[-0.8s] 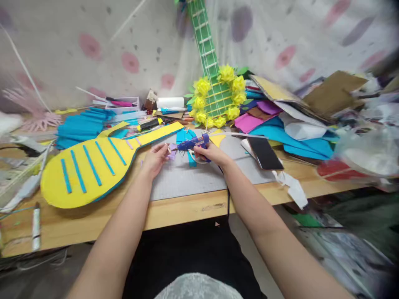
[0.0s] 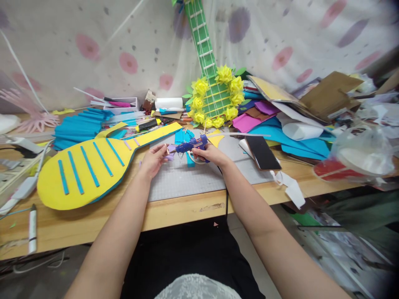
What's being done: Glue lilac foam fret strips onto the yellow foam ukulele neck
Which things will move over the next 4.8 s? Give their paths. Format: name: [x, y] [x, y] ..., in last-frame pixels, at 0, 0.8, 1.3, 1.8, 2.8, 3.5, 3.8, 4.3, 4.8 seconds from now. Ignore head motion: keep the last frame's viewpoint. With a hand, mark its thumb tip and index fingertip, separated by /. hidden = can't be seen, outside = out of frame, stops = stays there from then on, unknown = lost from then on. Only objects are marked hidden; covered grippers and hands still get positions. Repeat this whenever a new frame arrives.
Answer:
blue hot glue gun: [193, 145] [193, 143] [194, 142] [195, 141] [226, 136] stops
left hand: [169, 146]/[169, 145] [171, 147]/[170, 147] [172, 148]/[172, 149] [173, 149]/[175, 148] [163, 143]/[163, 143] [157, 142]/[161, 142] [157, 141]/[161, 142] [166, 156]/[159, 155] [169, 156]/[161, 156]

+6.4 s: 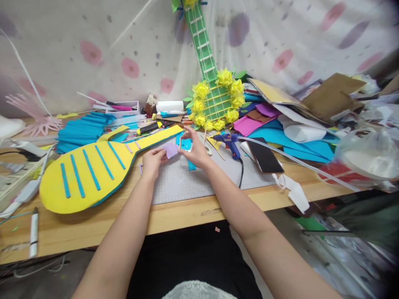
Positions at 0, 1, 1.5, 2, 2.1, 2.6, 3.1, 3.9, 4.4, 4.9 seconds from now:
small lilac foam piece: [171, 150] [176, 153] [178, 152] [183, 157] [183, 156] [183, 157] [185, 156] [182, 157] stops
left hand: [167, 150]/[165, 149] [175, 152]/[173, 152] [176, 154]/[176, 151] [178, 155]/[171, 142] [178, 154]/[170, 140] [179, 154]/[178, 152] [180, 153]/[182, 154] [184, 154]/[182, 156] [180, 153]/[178, 154] [179, 153]/[178, 153]
right hand: [177, 152]/[182, 127] [176, 157]/[165, 138] [177, 152]/[173, 132] [176, 151]/[176, 139] [177, 150]/[178, 139] [179, 149]/[180, 140] [180, 148]/[181, 139] [176, 150]/[180, 143] stops

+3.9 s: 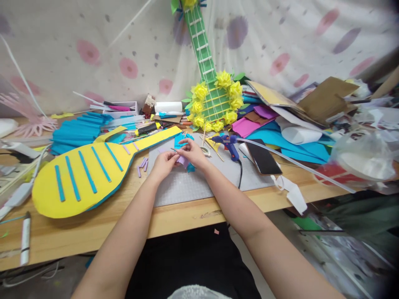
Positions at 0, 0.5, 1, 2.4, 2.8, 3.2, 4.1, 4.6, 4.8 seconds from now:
small lilac foam piece: [181, 159] [179, 156] [179, 158] [176, 154] [173, 153] [173, 151] [158, 148] [162, 151] [164, 151]
left hand: [183, 155]/[180, 157] [179, 154]/[177, 155] [178, 154]/[177, 155] [175, 153]/[172, 151] [174, 152]/[170, 151] [174, 152]/[171, 149] [157, 148]/[153, 148] [165, 150]/[162, 148] [166, 151]/[162, 147]
right hand: [175, 151]/[179, 144] [176, 149]/[178, 144] [176, 151]/[177, 145] [175, 152]/[178, 142] [175, 150]/[180, 141] [175, 148]/[181, 141] [217, 158]/[224, 166] [222, 146]/[225, 145] [227, 142]/[227, 143]

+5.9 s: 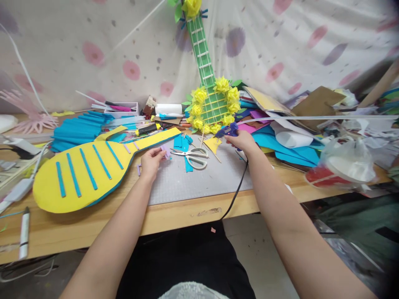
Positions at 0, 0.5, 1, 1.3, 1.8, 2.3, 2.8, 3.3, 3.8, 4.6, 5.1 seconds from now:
blue hot glue gun: [228, 131] [194, 143] [188, 143] [188, 144] [186, 141] [187, 139] [198, 134] [203, 136] [226, 139] [224, 144] [225, 145]
small lilac foam piece: [166, 152] [166, 150] [166, 148] [167, 148] [167, 149] [170, 154] [171, 151] [167, 151] [158, 149] [156, 148] [161, 149]
left hand: [167, 151]/[164, 148] [165, 150]/[164, 149] [165, 149]/[164, 149] [165, 149]/[164, 149] [167, 150]/[165, 149] [171, 152]/[170, 151] [171, 154]/[169, 151] [169, 151]/[165, 151] [160, 146]/[157, 148] [157, 145]/[155, 147] [161, 147]/[159, 149]
right hand: [225, 138]/[229, 140] [192, 146]/[196, 155] [183, 149]/[193, 158] [183, 149]/[194, 157] [181, 147]/[192, 153] [182, 144]/[194, 150] [196, 135]/[197, 145] [202, 137]/[200, 147] [220, 141]/[221, 146] [220, 157]/[227, 155] [163, 155]/[169, 150]

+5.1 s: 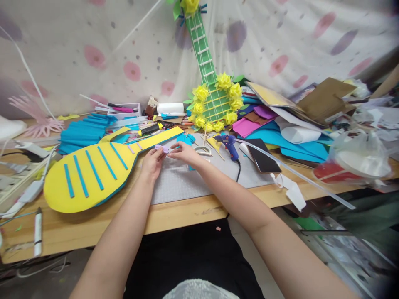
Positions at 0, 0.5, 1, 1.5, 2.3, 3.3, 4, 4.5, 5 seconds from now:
white-handled scissors: [199, 153] [199, 153] [191, 154] [191, 154] [189, 153] [181, 154] stops
right hand: [166, 155]/[171, 150] [167, 150]/[177, 145] [192, 153]/[194, 150] [198, 160]/[200, 155] [187, 159]/[192, 160] [177, 160]/[183, 161] [181, 161]/[191, 160] [181, 162]/[193, 159] [178, 160]/[190, 159]

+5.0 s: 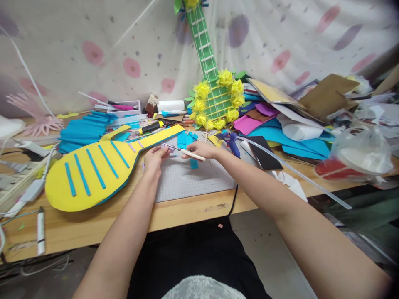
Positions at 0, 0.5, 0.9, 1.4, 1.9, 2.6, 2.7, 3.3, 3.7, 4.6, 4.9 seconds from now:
blue hot glue gun: [230, 140] [230, 140] [229, 139] [229, 136] [228, 131] [224, 124] [215, 126] [193, 138] stops
left hand: [168, 147]/[163, 148] [167, 145]/[163, 146] [168, 145]/[165, 146] [168, 145]/[165, 145] [169, 145]/[166, 145] [173, 147]/[170, 146] stops
right hand: [180, 158]/[192, 157] [192, 155]/[193, 151] [223, 150]/[229, 154] [225, 141]/[228, 141] [224, 136]/[231, 142] [220, 127]/[224, 134] [213, 127]/[215, 136] [190, 143]/[198, 149] stops

